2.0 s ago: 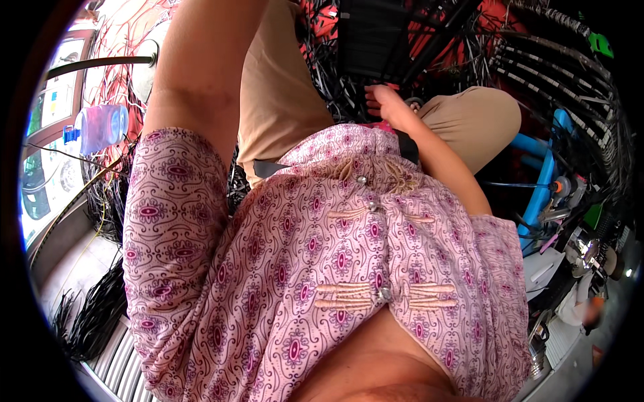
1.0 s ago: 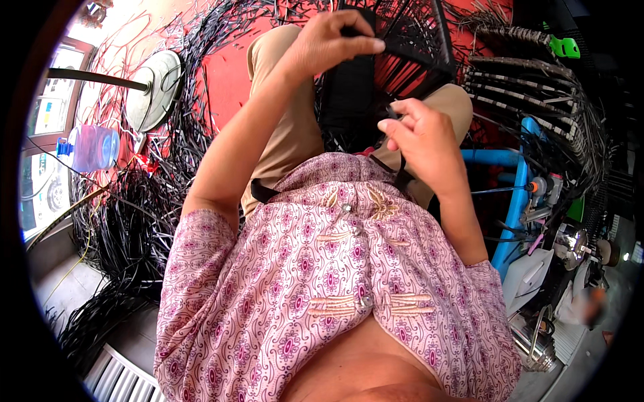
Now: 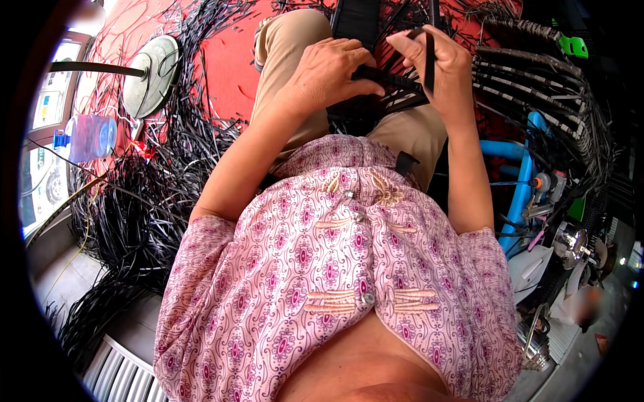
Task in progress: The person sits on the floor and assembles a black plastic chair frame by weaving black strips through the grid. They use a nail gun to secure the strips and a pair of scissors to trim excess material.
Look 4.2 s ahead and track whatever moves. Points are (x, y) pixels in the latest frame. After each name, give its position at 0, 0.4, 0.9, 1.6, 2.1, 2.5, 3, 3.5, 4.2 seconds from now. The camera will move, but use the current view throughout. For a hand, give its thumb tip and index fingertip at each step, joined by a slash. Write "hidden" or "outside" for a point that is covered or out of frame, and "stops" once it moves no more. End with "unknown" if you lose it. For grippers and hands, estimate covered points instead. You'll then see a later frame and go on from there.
black chair frame: (382, 48) (386, 49) (386, 62) (381, 65) (388, 55) (381, 38) (386, 56) (387, 56) (386, 40)
black plastic strip: (430, 60) (392, 39) (378, 52) (382, 66) (386, 85) (387, 47) (369, 27) (435, 22) (367, 81)
left hand: (379, 89)/(369, 61) (379, 84)/(366, 64) (378, 86)/(371, 69) (374, 77)/(383, 63) (390, 76)/(382, 79) (384, 59)/(380, 64) (377, 85)/(389, 66) (381, 78)/(386, 59) (410, 50)/(388, 77)
right hand: (400, 42)/(395, 37) outside (381, 14)/(383, 17) (379, 11)/(386, 15) (388, 101)/(390, 89) (373, 61)/(377, 59) (372, 52)/(375, 60) (420, 51)/(433, 35) (372, 103)/(362, 93)

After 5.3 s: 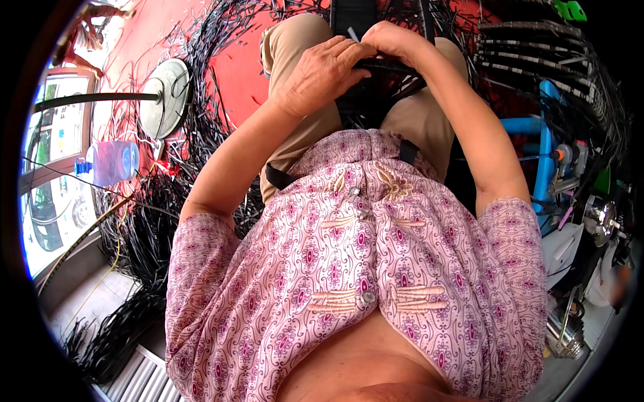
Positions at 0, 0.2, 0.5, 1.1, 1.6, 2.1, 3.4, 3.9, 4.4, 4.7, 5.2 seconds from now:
black chair frame: (380, 45) (383, 45) (380, 46) (382, 43) (378, 39) (376, 42) (379, 38) (379, 42) outside outside (396, 5)
black plastic strip: (353, 35) (363, 47) (423, 15) (360, 76) (351, 83) (356, 59) (359, 50) (355, 45) (363, 23) outside outside
left hand: (367, 74)/(371, 53) (366, 72)/(374, 50) (365, 71)/(379, 46) (388, 35)/(382, 60) (354, 59)/(363, 57) (356, 58)/(368, 51) (351, 53)/(349, 48) (354, 51)/(352, 48) (360, 23)/(353, 22) outside outside
right hand: (356, 50)/(367, 56) (353, 36)/(365, 42) (421, 43)/(422, 32) (371, 93)/(363, 83) (358, 93)/(351, 84) (357, 64)/(362, 61) (360, 48)/(377, 40) (354, 74)/(378, 64) (356, 46)/(387, 38) outside outside

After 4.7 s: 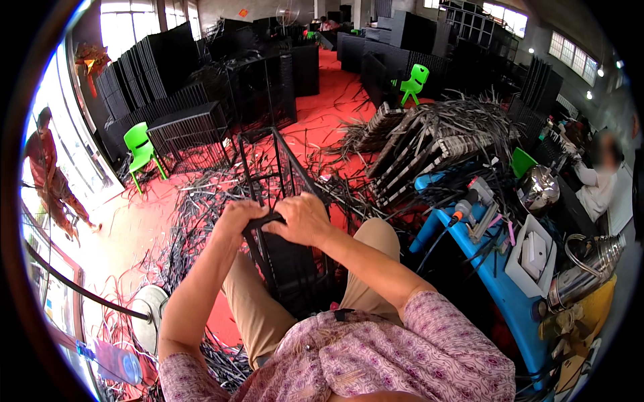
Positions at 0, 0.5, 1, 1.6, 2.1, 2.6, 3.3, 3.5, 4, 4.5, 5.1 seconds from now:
black chair frame: (287, 216) (280, 231) (289, 223) (291, 232) (287, 234) (281, 225) (282, 222) (283, 224) (282, 225) (289, 236) (275, 230)
black plastic strip: (266, 211) (264, 203) (254, 207) (270, 201) (267, 199) (268, 201) (270, 199) (269, 198) (268, 198) hidden hidden
gray nail gun: (475, 197) (475, 197) (475, 197) (492, 198) (478, 203) (303, 273) (294, 267) (295, 268) (292, 268) (343, 239) (447, 179)
left hand: (263, 210)/(259, 211) (263, 209)/(258, 208) (259, 208)/(252, 210) (273, 209)/(266, 206) (274, 205)/(267, 207) (272, 206)/(264, 208) (272, 206)/(264, 208) (272, 206)/(265, 208) (271, 205)/(264, 208) (266, 207)/(262, 207) (261, 253)/(254, 249)
right hand: (266, 229)/(283, 214) (265, 232)/(283, 214) (434, 194)/(452, 185) (483, 189)/(485, 189) (454, 236)/(460, 223) (333, 282)/(310, 257) (325, 278)/(306, 250) (327, 277)/(306, 251) (327, 277)/(306, 252) (349, 267)/(351, 242) (438, 188)/(444, 183)

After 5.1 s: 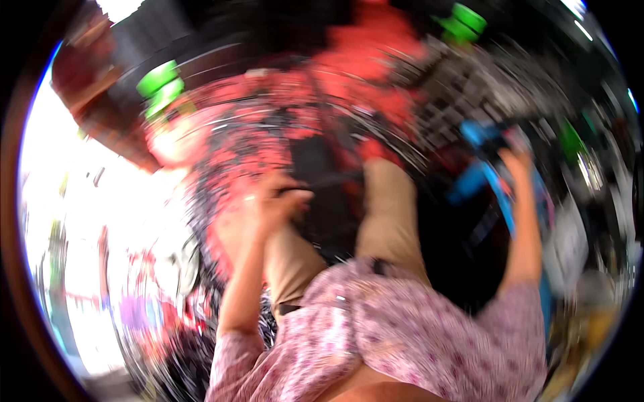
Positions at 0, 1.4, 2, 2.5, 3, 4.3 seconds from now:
black chair frame: (327, 171) (323, 164) (328, 207) (328, 207) (328, 207) (334, 209)
gray nail gun: (515, 151) (521, 183) stops
pink-handled scissors: hidden hidden (338, 222) (388, 229) (348, 224) (517, 170)
left hand: (308, 196)/(300, 191) (331, 234)/(328, 229) (314, 241)/(308, 199) (274, 221)/(280, 211) (321, 216)/(320, 212) (314, 228)/(306, 210)

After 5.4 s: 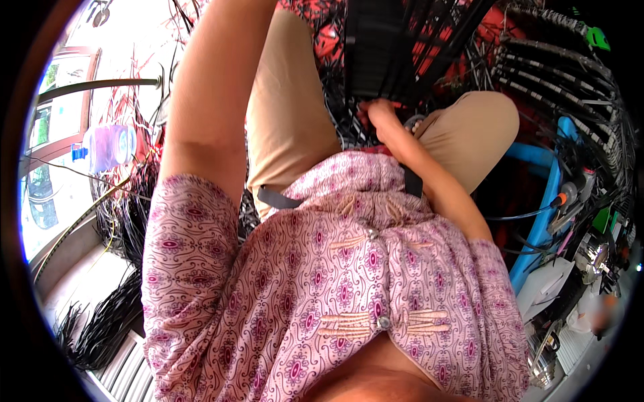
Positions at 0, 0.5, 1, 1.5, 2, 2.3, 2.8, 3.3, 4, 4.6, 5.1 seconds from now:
black chair frame: hidden (417, 34) (399, 52) (400, 57) (403, 61) (402, 61) (395, 68) (392, 66) (396, 72) (389, 69) (387, 57)
black plastic strip: (364, 113) (392, 130) (396, 167) (385, 182) (375, 180) (474, 186) (377, 70) (380, 63) (335, 34) (388, 59) (361, 103)
right hand: (360, 102)/(358, 109) (390, 133)/(394, 144) (408, 143)/(372, 146) (388, 163)/(382, 174) (380, 171)/(378, 169) (374, 123)/(371, 109) (366, 39)/(374, 60) (375, 32)/(376, 45) (367, 72)/(368, 77) (405, 8)/outside (369, 103)/(361, 99)

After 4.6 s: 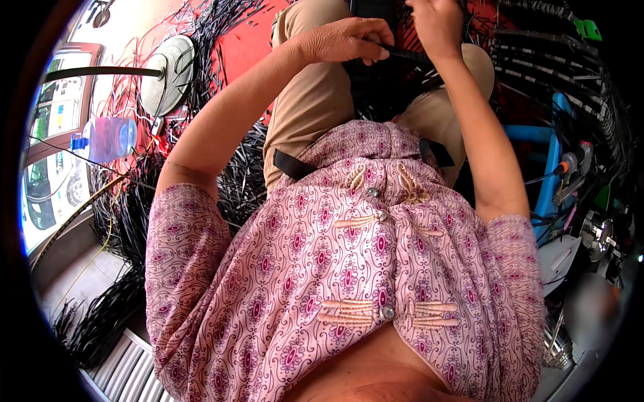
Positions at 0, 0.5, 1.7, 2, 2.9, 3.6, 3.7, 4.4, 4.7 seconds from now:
black chair frame: (401, 40) (400, 29) outside outside outside (395, 3) outside outside outside
black plastic strip: (397, 35) (373, 73) (375, 37) (376, 39) (397, 31) (399, 42) (398, 39) (384, 43) (371, 27)
left hand: (386, 54)/(389, 48) (394, 22)/(396, 45) (389, 63)/(386, 50) (390, 60)/(385, 47) unknown
right hand: outside (381, 73)/(375, 67) (371, 40)/(379, 49) (372, 41)/(378, 44) (390, 33)/(389, 37) (392, 36)/(393, 39) (392, 37)/(394, 41) (388, 41)/(394, 47) (373, 45)/(384, 51)

